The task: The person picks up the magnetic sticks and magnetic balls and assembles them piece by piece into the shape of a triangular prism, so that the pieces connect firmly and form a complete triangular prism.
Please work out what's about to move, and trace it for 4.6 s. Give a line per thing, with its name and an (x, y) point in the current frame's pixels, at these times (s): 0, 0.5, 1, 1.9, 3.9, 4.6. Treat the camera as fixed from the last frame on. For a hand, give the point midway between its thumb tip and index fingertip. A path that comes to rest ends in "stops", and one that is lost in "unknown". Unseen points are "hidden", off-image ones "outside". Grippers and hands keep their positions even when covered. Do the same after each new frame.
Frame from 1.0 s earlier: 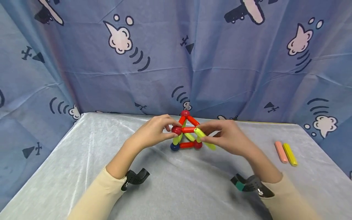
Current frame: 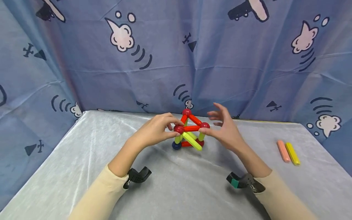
long pink magnetic stick: (283, 151) (283, 151) (283, 151) (283, 151) (271, 144) (204, 131)
left hand: (187, 132) (187, 131) (187, 131) (195, 129) (186, 125) (188, 127)
right hand: (210, 117) (203, 128) (199, 137) (208, 125) (269, 135) (205, 127)

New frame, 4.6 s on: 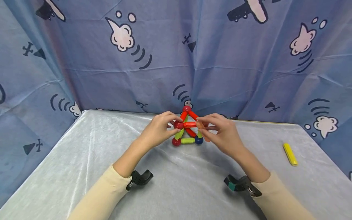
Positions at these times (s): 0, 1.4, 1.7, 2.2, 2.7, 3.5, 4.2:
long pink magnetic stick: (203, 131) (194, 135) (193, 135) (194, 135) hidden hidden hidden
right hand: (204, 127) (203, 133) (202, 134) (205, 133) (213, 118) (257, 127) unknown

